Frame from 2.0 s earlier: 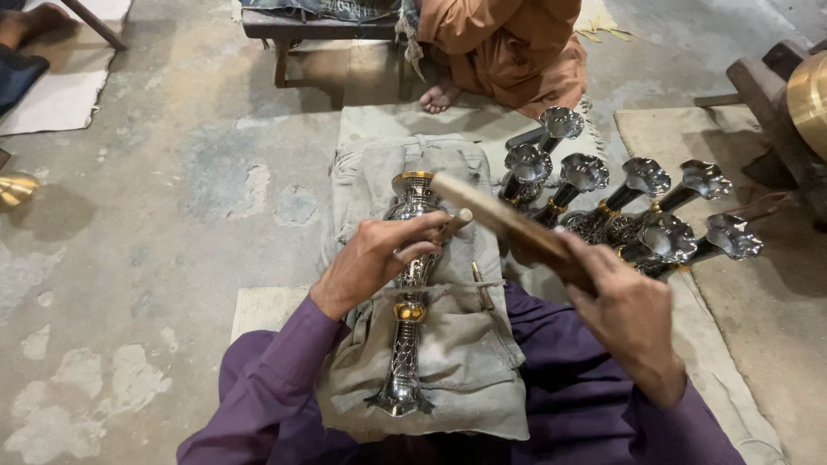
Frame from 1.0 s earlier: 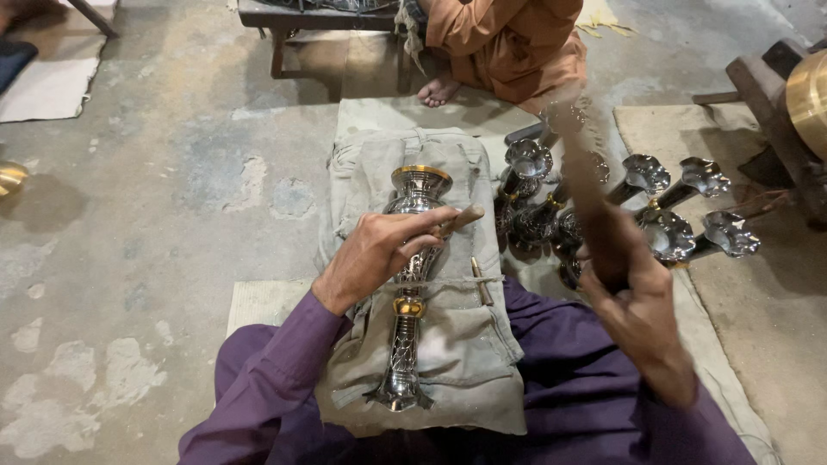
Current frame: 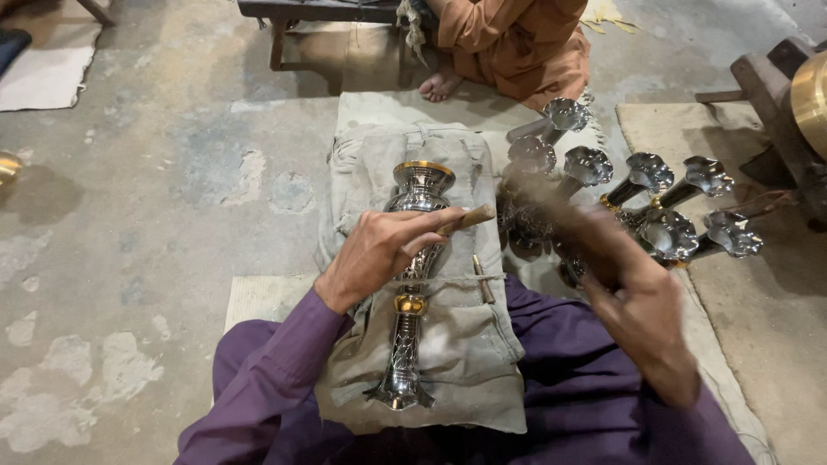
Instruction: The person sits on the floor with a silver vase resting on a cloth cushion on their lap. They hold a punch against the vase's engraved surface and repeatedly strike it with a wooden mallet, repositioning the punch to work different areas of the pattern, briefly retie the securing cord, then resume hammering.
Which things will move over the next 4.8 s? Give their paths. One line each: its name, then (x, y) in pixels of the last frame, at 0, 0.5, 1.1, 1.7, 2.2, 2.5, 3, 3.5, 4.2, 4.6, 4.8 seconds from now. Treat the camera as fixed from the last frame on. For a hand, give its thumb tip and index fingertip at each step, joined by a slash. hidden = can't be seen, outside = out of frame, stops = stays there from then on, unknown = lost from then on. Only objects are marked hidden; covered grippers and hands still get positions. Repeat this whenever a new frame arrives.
flat wooden mallet: (569, 226) (538, 221) (533, 208) (552, 191) (561, 191) (542, 184) (573, 168) (573, 164) (591, 169) (598, 170) (557, 191)
engraving punch: (467, 221) (469, 221) (454, 219) (451, 210) (452, 211) (443, 207) (440, 206) (446, 203) stops
left hand: (442, 240)/(464, 210) (442, 242)/(464, 211) (443, 236)/(458, 205) (436, 235)/(451, 195) (436, 237)/(449, 197) (432, 228)/(440, 186) (432, 231)/(437, 188) (433, 228)/(439, 186) stops
right hand: (585, 271)/(588, 219) (574, 259)/(571, 215) (574, 259)/(578, 204) (567, 237)/(580, 185) (586, 218)/(596, 160) (587, 237)/(582, 168) (601, 218)/(609, 154) (611, 221)/(617, 163) (622, 228)/(627, 167) (620, 226)/(621, 167) (618, 222)/(621, 171)

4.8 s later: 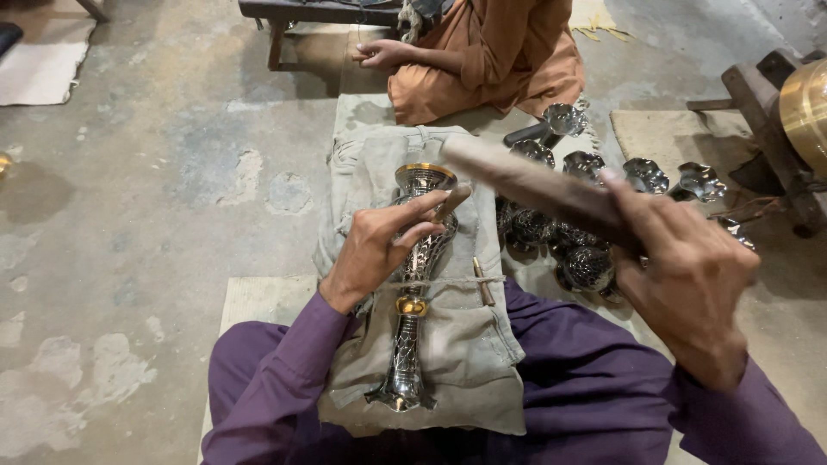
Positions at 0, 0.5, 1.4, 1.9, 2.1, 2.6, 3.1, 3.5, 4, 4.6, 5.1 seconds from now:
flat wooden mallet: (556, 195) (563, 188) (516, 183) (517, 192) (521, 194) (518, 186) (528, 195) (571, 135) (561, 152) (546, 182) (549, 181)
engraving punch: (451, 203) (453, 206) (448, 210) (435, 193) (446, 200) (442, 199) (436, 190) (433, 191) (435, 188) stops
left hand: (434, 228)/(443, 185) (436, 230)/(445, 190) (432, 232)/(443, 198) (427, 223)/(430, 180) (432, 227)/(445, 185) (426, 226)/(438, 184) (425, 219)/(433, 176) (420, 220)/(425, 179) (423, 217)/(429, 177) (425, 214)/(432, 175) (425, 215)/(435, 174)
right hand: (616, 226)/(619, 176) (608, 218)/(617, 165) (574, 210)/(547, 164) (564, 241)/(552, 178) (569, 234)/(556, 182) (563, 219)/(555, 174) (570, 247)/(560, 181) (595, 212)/(615, 148) (593, 214)/(610, 148) (594, 219)/(589, 170) (602, 219)/(593, 167)

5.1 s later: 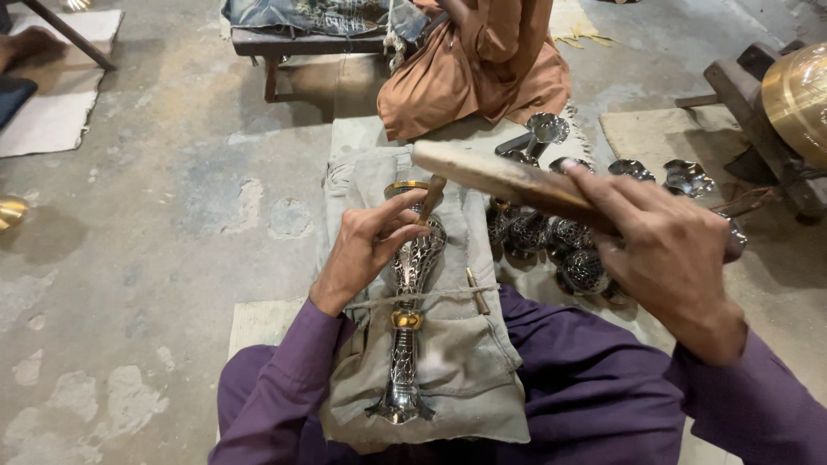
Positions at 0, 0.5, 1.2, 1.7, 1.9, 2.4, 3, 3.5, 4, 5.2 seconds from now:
flat wooden mallet: (536, 189) (540, 187) (539, 190) (537, 188) (531, 193) (536, 190) (524, 177) (454, 133) (497, 136) (485, 123)
engraving punch: (430, 200) (434, 198) (436, 200) (437, 202) (437, 204) (436, 203) (393, 206) (394, 208) (387, 201) (384, 199)
left hand: (419, 230)/(425, 190) (422, 230)/(427, 187) (423, 230)/(429, 189) (424, 232)/(430, 191) (424, 233)/(430, 192) (423, 234)/(428, 193) (409, 232)/(393, 196) (411, 230)/(395, 196) (407, 223)/(387, 191) (406, 223)/(383, 193)
right hand: (592, 222)/(577, 172) (594, 223)/(578, 172) (589, 222)/(575, 175) (596, 220)/(569, 169) (583, 222)/(567, 177) (600, 225)/(561, 170) (566, 200)/(545, 160) (524, 148)/(484, 96) (547, 141)/(514, 108) (528, 125)/(499, 81)

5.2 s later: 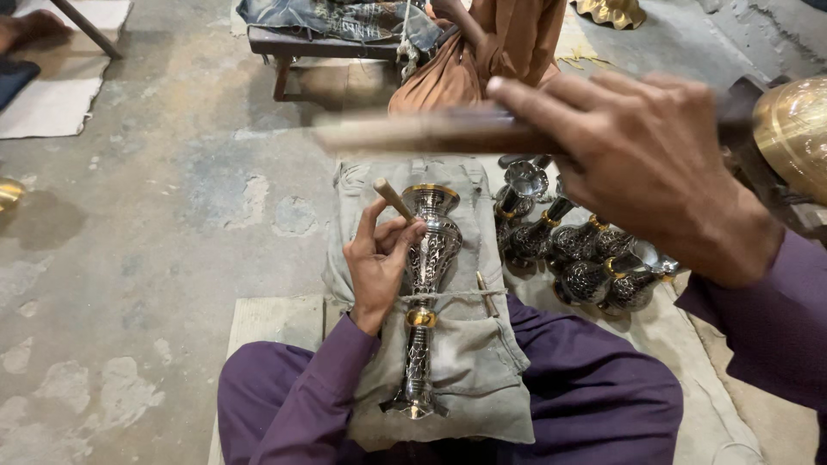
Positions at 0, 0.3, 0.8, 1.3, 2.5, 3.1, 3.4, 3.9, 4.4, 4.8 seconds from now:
flat wooden mallet: (504, 133) (484, 112) (490, 106) (489, 110) (481, 123) (495, 130) (493, 135) (505, 130) (507, 121) (470, 102)
left hand: (415, 226)/(394, 195) (414, 225)/(396, 195) (415, 225)/(395, 193) (416, 226)/(396, 192) (418, 231)/(397, 195) (403, 225)/(376, 193) (410, 228)/(391, 196) (411, 231)/(395, 194) (406, 221)/(386, 188) (405, 221)/(384, 190)
right hand: (546, 137)/(520, 94) (543, 140)/(517, 80) (552, 140)/(526, 81) (549, 142)/(524, 83) (545, 148)/(511, 94) (568, 153)/(527, 100) (535, 168)/(516, 107) (508, 130)/(468, 102) (519, 109)/(470, 90) (516, 122)/(463, 61)

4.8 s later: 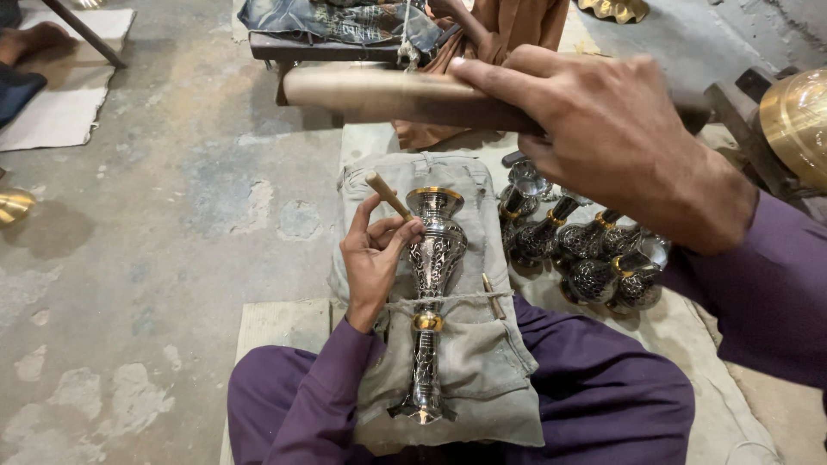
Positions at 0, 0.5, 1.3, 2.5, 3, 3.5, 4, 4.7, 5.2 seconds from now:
flat wooden mallet: (472, 103) (483, 105) (530, 125) (528, 128) (521, 133) (535, 140) (518, 126) (549, 128) (536, 130)
engraving punch: (390, 198) (392, 194) (394, 190) (397, 194) (398, 196) (410, 198) (399, 199) stops
left hand: (409, 223)/(388, 193) (412, 221)/(389, 186) (413, 222)/(390, 185) (416, 226)/(393, 191) (416, 228)/(392, 192) (427, 229)/(407, 195) (421, 224)/(398, 195) stops
right hand: (519, 122)/(464, 62) (527, 124)/(478, 68) (553, 119)/(503, 106) (559, 125)/(499, 113) (546, 130)/(490, 114) (572, 144)/(522, 117) (546, 134)/(506, 95) (555, 120)/(510, 106) (546, 122)/(504, 100)

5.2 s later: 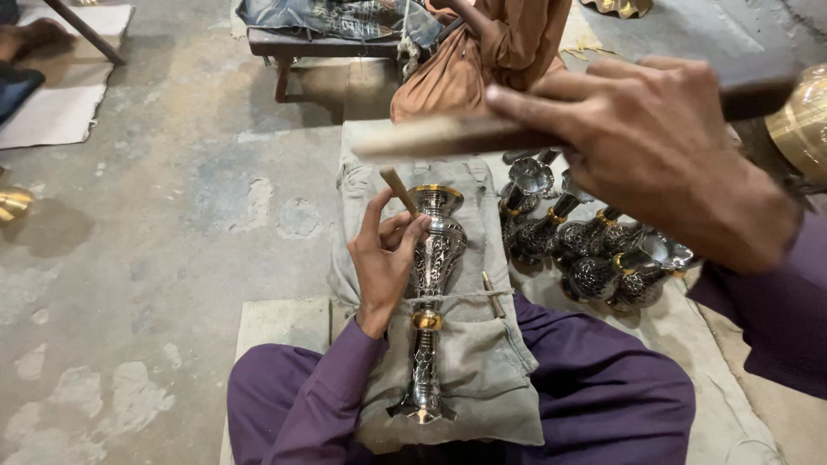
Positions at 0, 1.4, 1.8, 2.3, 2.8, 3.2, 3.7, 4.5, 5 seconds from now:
flat wooden mallet: (536, 127) (553, 160) (561, 203) (570, 190) (549, 209) (599, 163) (591, 171) (555, 213) (553, 212)
engraving punch: (401, 194) (422, 186) (452, 202) (447, 203) (446, 200) (449, 199) (454, 199) stops
left hand: (422, 220)/(399, 189) (429, 217)/(421, 177) (433, 235)/(451, 195) (427, 234)/(444, 195) (428, 231)/(443, 195) (431, 231)/(447, 192) (432, 229)/(450, 190) stops
right hand: (547, 119)/(504, 97) (594, 188)/(565, 142) (583, 252)/(588, 192) (586, 232)/(602, 177) (574, 262)/(577, 200) (586, 235)/(621, 177) (598, 240)/(624, 181) (588, 256)/(584, 199) (585, 254)/(585, 203)

